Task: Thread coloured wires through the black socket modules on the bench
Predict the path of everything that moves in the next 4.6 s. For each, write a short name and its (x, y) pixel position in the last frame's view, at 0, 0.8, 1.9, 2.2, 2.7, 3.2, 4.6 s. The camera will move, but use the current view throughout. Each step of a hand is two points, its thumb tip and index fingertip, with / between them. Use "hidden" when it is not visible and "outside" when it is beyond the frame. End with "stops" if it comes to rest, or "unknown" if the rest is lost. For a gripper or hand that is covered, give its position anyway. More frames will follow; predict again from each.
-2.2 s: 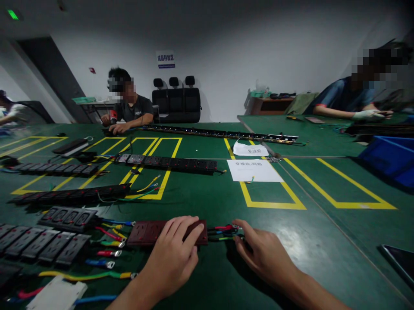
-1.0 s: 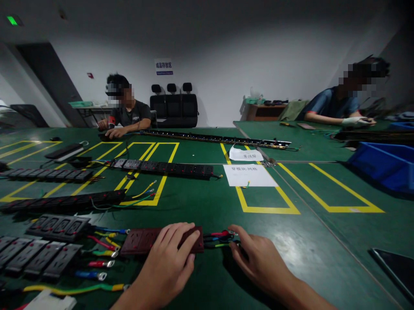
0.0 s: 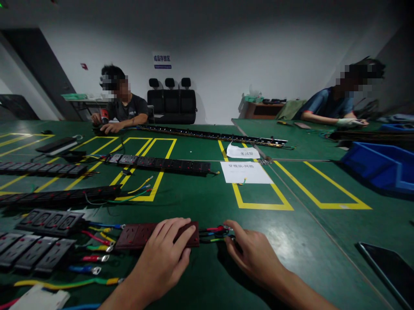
right hand: (229, 238)/(222, 228) (229, 235)/(224, 231) (230, 234)/(229, 230) (230, 236)/(229, 234) (230, 240)/(230, 243) (235, 237)/(229, 234) (235, 240)/(223, 233)

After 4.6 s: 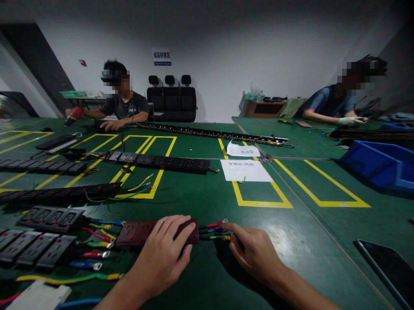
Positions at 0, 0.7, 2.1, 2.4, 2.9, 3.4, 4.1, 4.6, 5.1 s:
right hand: (234, 237)/(223, 230) (234, 237)/(222, 233) (233, 239)/(221, 236) (235, 235)/(227, 237) (234, 238)/(232, 240) (233, 239)/(223, 233) stops

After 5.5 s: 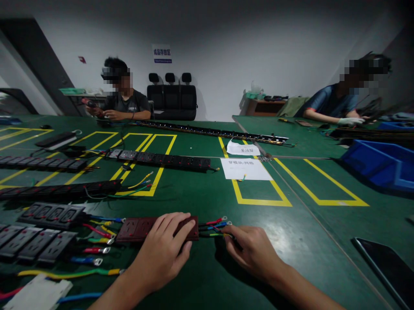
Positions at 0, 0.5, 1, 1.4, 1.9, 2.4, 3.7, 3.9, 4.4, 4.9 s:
right hand: (228, 236)/(222, 236) (231, 235)/(226, 236) (229, 238)/(229, 242) (229, 238)/(228, 243) (230, 238)/(221, 238) (230, 232)/(221, 227) (228, 236)/(222, 233) stops

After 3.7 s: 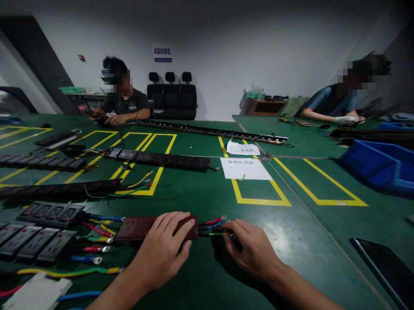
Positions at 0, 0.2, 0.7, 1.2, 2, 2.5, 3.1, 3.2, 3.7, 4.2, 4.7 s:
right hand: (228, 235)/(222, 232) (229, 235)/(223, 232) (229, 234)/(221, 231) (229, 235)/(220, 232) (223, 246)/(210, 228) (224, 246)/(214, 236) (225, 234)/(222, 236) (226, 232)/(223, 236) (227, 230)/(225, 233) (230, 228)/(228, 231) (229, 229)/(223, 223)

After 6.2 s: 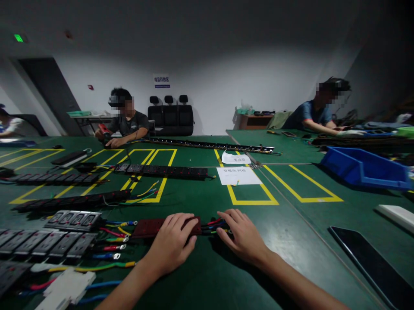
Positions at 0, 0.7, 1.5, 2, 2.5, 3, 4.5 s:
left hand: (191, 236)/(199, 221) (195, 238)/(199, 223) (193, 239)/(200, 223) (193, 241)/(201, 226) (196, 246)/(202, 226) (199, 241)/(202, 220) (190, 229)/(198, 214)
right hand: (220, 229)/(217, 215) (225, 232)/(217, 220) (224, 234)/(219, 221) (227, 238)/(222, 226) (228, 239)/(225, 236) (234, 241)/(225, 222) (230, 244)/(220, 219)

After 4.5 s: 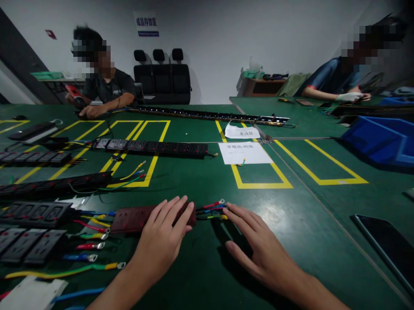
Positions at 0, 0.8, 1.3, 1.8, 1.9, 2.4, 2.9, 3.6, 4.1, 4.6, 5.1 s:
dark red socket module with coloured wires: (154, 219) (164, 199) (170, 176) (169, 178) (170, 178) (171, 182) (162, 184) stops
left hand: (184, 224)/(194, 206) (191, 200)/(202, 187) (203, 175)/(199, 166) (203, 169)/(198, 170) (204, 172)/(200, 168) (159, 212)/(164, 204) (166, 204)/(167, 185) (166, 208)/(167, 184) stops
right hand: (233, 242)/(222, 213) (220, 181)/(217, 176) (217, 171)/(213, 170) (218, 170)/(218, 170) (218, 170)/(218, 171) (218, 175)/(219, 175) (212, 178)/(213, 178) (214, 175)/(214, 175) (214, 174)/(216, 177) (213, 174)/(220, 183) (213, 174)/(220, 183)

